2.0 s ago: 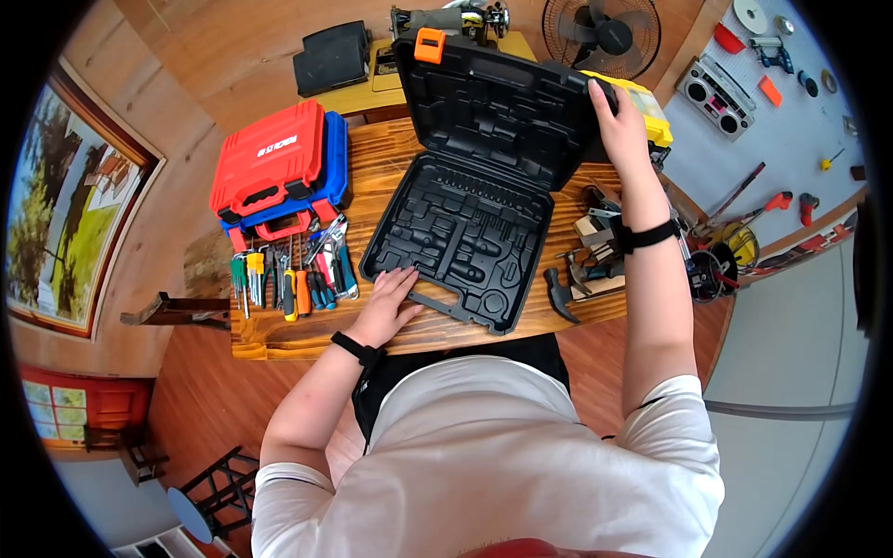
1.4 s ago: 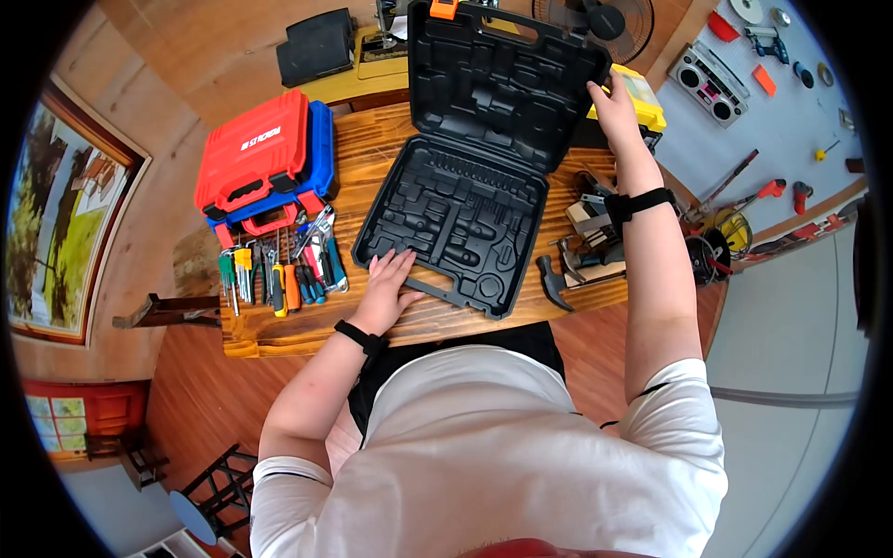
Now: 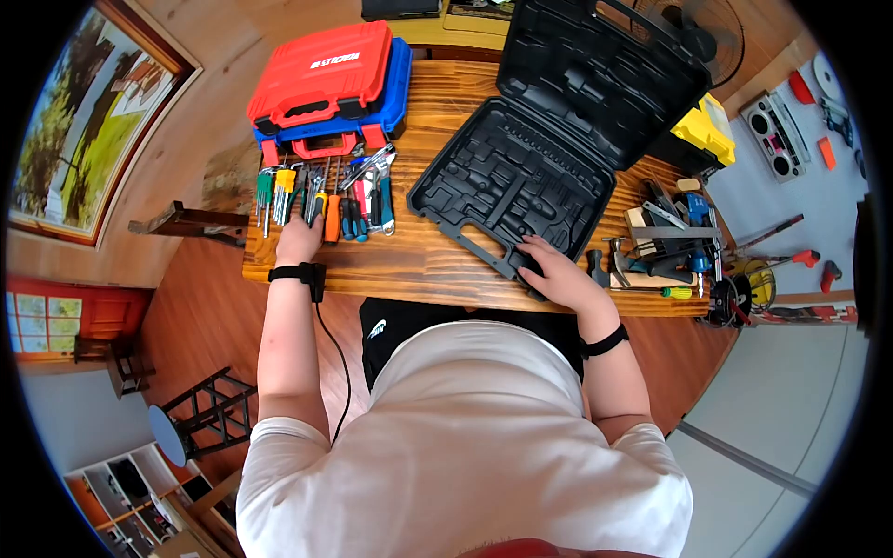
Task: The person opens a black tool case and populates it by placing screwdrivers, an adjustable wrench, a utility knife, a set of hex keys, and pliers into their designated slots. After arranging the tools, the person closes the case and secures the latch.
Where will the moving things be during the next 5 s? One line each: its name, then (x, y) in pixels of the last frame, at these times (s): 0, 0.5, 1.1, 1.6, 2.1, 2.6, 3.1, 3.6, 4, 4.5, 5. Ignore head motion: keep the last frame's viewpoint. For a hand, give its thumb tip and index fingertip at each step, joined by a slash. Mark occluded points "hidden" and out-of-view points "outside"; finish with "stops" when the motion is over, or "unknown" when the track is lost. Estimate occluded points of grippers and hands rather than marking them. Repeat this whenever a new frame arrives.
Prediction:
yellow and black screwdriver: (322, 197) (317, 207) (334, 200) (526, 177) (515, 185) stops
orange-handled screwdriver: (333, 201) (333, 201) (333, 201) (333, 201) (333, 201) (333, 201) (333, 201) (333, 201) (305, 215) (495, 209) (495, 211)
left hand: (320, 216)/(302, 225) (310, 227)/(304, 236) (351, 228)/(344, 223) (482, 245)/(488, 204) (473, 222)/(476, 184) (486, 207)/(490, 169) (465, 222)/(471, 202) (327, 224)/(311, 212) (312, 241)/(299, 228) (485, 267)/(483, 224) (461, 230)/(464, 200)
right hand: (521, 269)/(520, 244) (528, 265)/(525, 246) (498, 255)/(494, 222) (534, 205)/(537, 177) (535, 210)/(525, 177) (521, 222)/(524, 176) (522, 224)/(524, 175) (523, 219)/(524, 176) (552, 207)/(555, 180) (481, 229)/(477, 220) (517, 235)/(505, 203)

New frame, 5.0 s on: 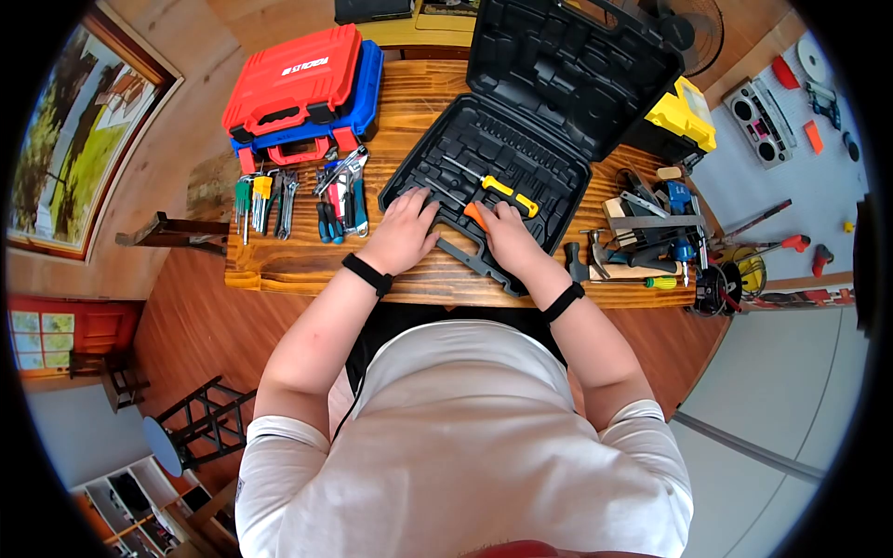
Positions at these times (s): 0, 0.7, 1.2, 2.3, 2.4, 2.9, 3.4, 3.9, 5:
adjustable wrench with blue handle: (359, 190) (359, 190) (359, 190) (359, 190) (359, 190) (359, 190) (359, 185) (372, 194) (540, 229)
left hand: (434, 228)/(435, 198) (455, 226)/(452, 194) (461, 225)/(450, 192) (348, 209)/(340, 195) (351, 214)/(342, 198) (366, 222)/(356, 214) (370, 205)/(352, 202) (384, 215)/(362, 219) (472, 259)/(477, 224)
right hand: (491, 231)/(479, 200) (510, 241)/(494, 203) (509, 242)/(490, 204) (496, 245)/(490, 202) stops

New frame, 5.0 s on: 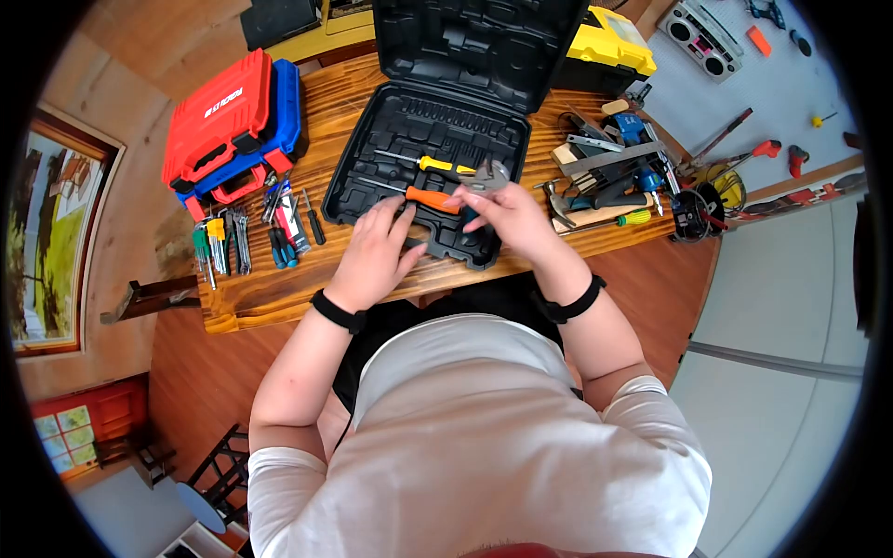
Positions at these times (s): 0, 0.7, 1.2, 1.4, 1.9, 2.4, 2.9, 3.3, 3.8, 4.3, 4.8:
adjustable wrench with blue handle: (479, 194) (494, 167) (498, 173) (497, 171) stops
blue and black screwdriver: (283, 243) (283, 243) (283, 243) (283, 243) (283, 243) (283, 243) (283, 243) (283, 243) (283, 243) (281, 249) (272, 260)
blue and black screwdriver: (274, 241) (274, 241) (274, 241) (274, 241) (274, 241) (274, 241) (274, 241) (274, 241) (274, 241) (272, 251) (258, 260)
left hand: (420, 243)/(415, 207) (412, 237)/(402, 197) (412, 236)/(402, 199) (412, 236)/(402, 199) (411, 236)/(402, 199) (412, 236)/(402, 199) (415, 239)/(406, 199) (401, 235)/(394, 200) (290, 246)/(263, 231) (295, 266)/(261, 240) (285, 282)/(252, 249)
right hand: (466, 191)/(451, 188) (494, 166)/(482, 162) (498, 178)/(492, 167) (496, 177)/(489, 166) (484, 216)/(498, 155) (481, 215)/(492, 150) (486, 217)/(493, 149) (489, 211)/(494, 143) (477, 199)/(493, 150) unknown

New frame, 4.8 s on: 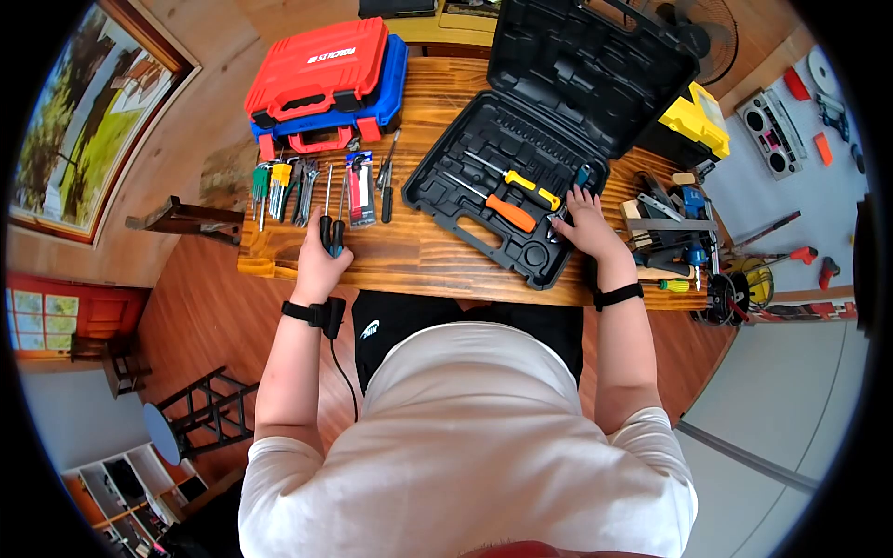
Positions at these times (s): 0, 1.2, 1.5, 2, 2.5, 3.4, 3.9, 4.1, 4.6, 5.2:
blue and black screwdriver: (339, 220) (512, 211) (501, 221) (491, 233) (493, 208) (474, 174) stops
blue and black screwdriver: (326, 216) (462, 217) (473, 214) (449, 203) (428, 175) (436, 185) (441, 191) (439, 187) (335, 204) (330, 195)
left hand: (344, 246)/(320, 204) (459, 233)/(450, 214) (475, 240)/(475, 211) (451, 239)/(457, 204) (434, 186)/(433, 174) (437, 196)/(437, 185) (441, 202)/(442, 186) (439, 201)/(440, 185) (336, 217)/(327, 197) (302, 205)/(296, 192)
right hand: (554, 220)/(568, 190) (513, 201)/(510, 200) (495, 215)/(491, 212) (543, 227)/(537, 228) (537, 235)/(542, 239) (511, 209)/(515, 185) (508, 212)/(513, 185) (506, 209)/(511, 189) (502, 207)/(512, 196) (499, 210)/(514, 204)

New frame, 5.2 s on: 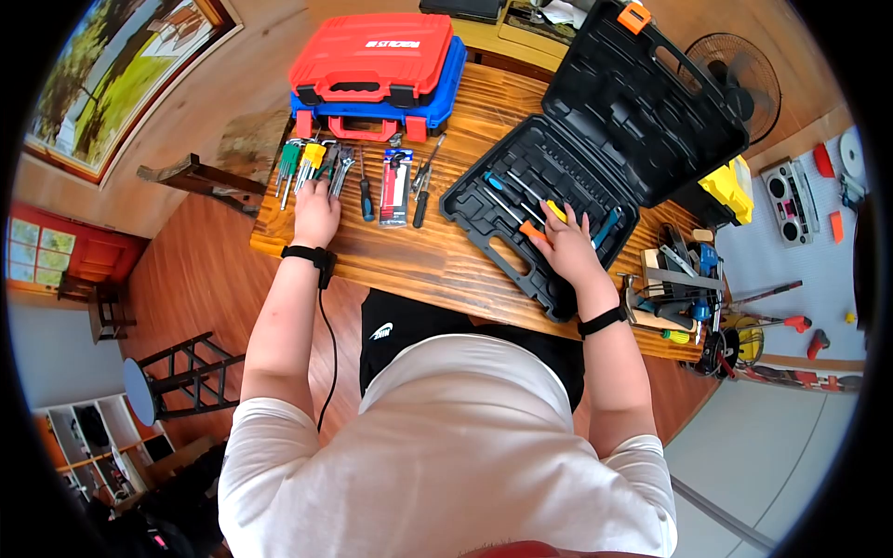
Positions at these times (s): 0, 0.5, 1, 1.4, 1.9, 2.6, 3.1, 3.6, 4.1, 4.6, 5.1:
hex key set in yellow holder: (313, 158) (313, 158) (313, 158) (316, 154) (308, 175) (443, 236) (498, 249) (533, 255) (601, 233) (607, 201) (607, 204)
left hand: (332, 193)/(328, 178) (304, 192)/(292, 178) (317, 164)/(300, 156) (330, 161)/(302, 164) (320, 186)/(301, 177) (452, 254)/(441, 221) (484, 259)/(489, 230) (507, 249)/(526, 228) (509, 235)/(516, 200) (508, 232)/(511, 206) (507, 233)/(511, 207)
right hand: (533, 238)/(546, 234) (496, 228)/(501, 204) (445, 258)/(442, 241) (449, 258)/(450, 246) (459, 255)/(453, 239) (480, 253)/(476, 203) (537, 236)/(526, 227) (556, 233)/(529, 230) (619, 235)/(608, 231) (618, 203)/(614, 201) (591, 219)/(609, 200)

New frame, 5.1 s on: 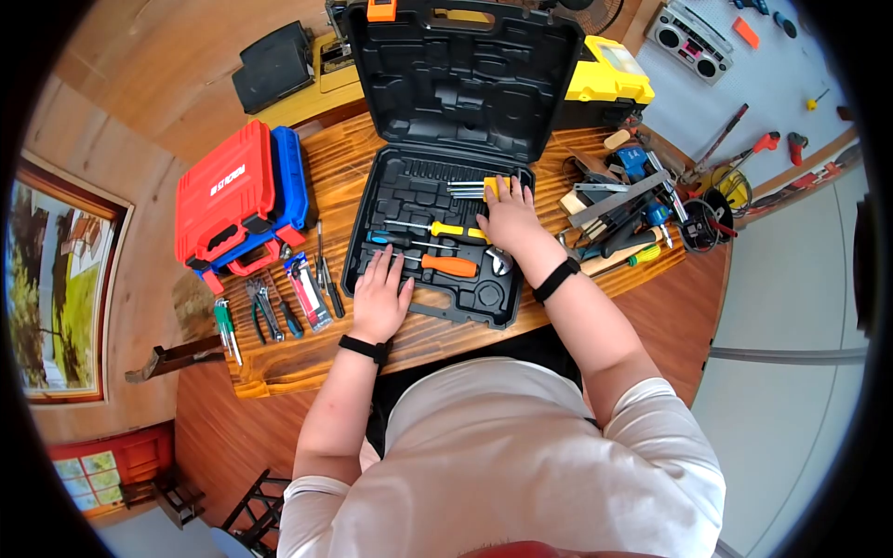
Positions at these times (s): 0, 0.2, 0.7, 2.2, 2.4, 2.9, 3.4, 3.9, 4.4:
hex key set in green holder: (223, 318) (223, 318) (223, 318) (249, 343) (254, 356) (355, 288) (428, 241) (399, 259) (376, 268)
left hand: (410, 279)/(400, 254) (411, 279)/(400, 254) (401, 287)/(398, 261) (261, 364)/(249, 362) (268, 381)/(254, 373) (318, 326)/(325, 300) (390, 277)/(385, 244) (407, 277)/(387, 234) (366, 274)/(354, 235)
right hand: (482, 213)/(491, 181) (485, 210)/(489, 180) (493, 208)/(493, 179) (329, 354)/(321, 347) (328, 347)/(319, 338) (371, 244)/(355, 271) (442, 226)/(439, 204) (389, 266)/(387, 241) (400, 288)/(373, 231)

